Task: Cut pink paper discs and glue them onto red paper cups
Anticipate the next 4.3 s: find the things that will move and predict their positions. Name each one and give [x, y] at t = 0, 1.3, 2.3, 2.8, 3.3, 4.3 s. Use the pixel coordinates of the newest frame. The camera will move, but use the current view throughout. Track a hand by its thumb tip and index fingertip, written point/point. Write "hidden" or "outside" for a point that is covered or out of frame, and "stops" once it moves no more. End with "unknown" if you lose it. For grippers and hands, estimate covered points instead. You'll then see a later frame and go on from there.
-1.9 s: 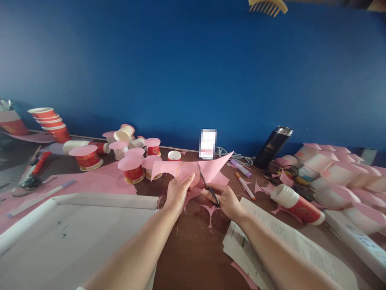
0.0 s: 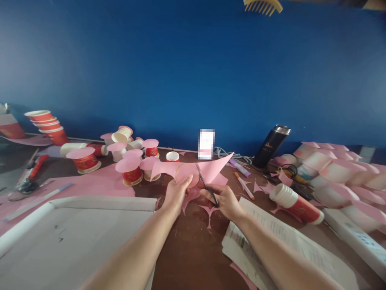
left hand: [193, 175]/[188, 186] [191, 174]/[186, 184] [188, 172]/[184, 180] [190, 173]/[188, 178] [192, 175]/[190, 178] [191, 173]/[187, 181]

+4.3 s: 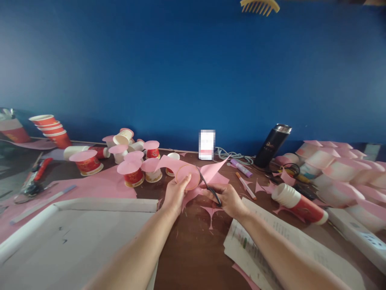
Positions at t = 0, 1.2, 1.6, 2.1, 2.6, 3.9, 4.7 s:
black-handled scissors: [208, 188] [208, 187] [209, 187] [209, 187] [209, 187] [217, 192] [210, 190]
pink paper with traced disc: [188, 176] [187, 174] [188, 174] [188, 175] [188, 175] [183, 171] [183, 167]
scalloped pink paper offcut: hidden hidden hidden hidden hidden [212, 176] [199, 173]
left hand: [192, 174]/[189, 182] [191, 173]/[188, 180] [194, 176]/[191, 181] [191, 174]/[190, 181] [191, 174]/[188, 182] [189, 174]/[188, 169] [185, 171]/[184, 169]
right hand: [202, 192]/[199, 186] [204, 193]/[200, 188] [204, 192]/[200, 187] [204, 191]/[201, 187] [204, 192]/[200, 186] [211, 195]/[210, 181] [205, 192]/[204, 181]

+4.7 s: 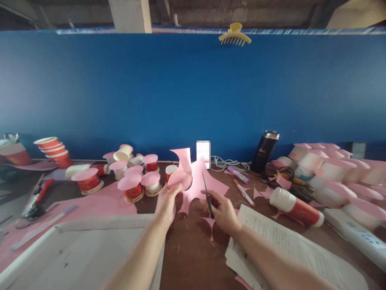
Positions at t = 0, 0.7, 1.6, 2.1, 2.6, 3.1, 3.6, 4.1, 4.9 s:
black-handled scissors: [208, 199] [208, 198] [209, 201] [215, 194] [215, 195] [207, 209] [210, 196] stops
pink paper with traced disc: [180, 179] [175, 178] [192, 180] [177, 176] [193, 177] [197, 183] [190, 177] [191, 179] [193, 180]
scalloped pink paper offcut: [197, 184] [195, 190] [206, 184] [203, 181] [212, 177] hidden hidden hidden hidden
left hand: [183, 183]/[181, 180] [179, 182]/[176, 182] [197, 186]/[195, 188] [183, 182]/[176, 182] [196, 183]/[192, 194] [199, 188]/[197, 195] [193, 180]/[188, 192] [193, 179]/[189, 188] [196, 180]/[193, 189]
right hand: [204, 202]/[202, 191] [203, 200]/[201, 190] [204, 200]/[202, 193] [210, 193]/[208, 188] [211, 192]/[207, 188] [202, 208]/[198, 205] [205, 195]/[203, 191] stops

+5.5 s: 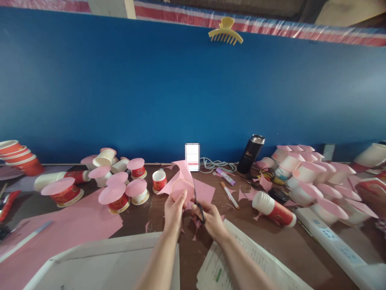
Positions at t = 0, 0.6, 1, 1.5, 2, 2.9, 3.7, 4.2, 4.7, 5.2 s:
right hand: [192, 208]/[189, 201] [192, 208]/[189, 201] [192, 207]/[189, 201] [192, 207]/[189, 200] [192, 208]/[190, 200] [192, 209]/[190, 201] [191, 211]/[189, 203] [190, 211]/[188, 203] [187, 211]/[185, 204] [186, 213]/[185, 205]

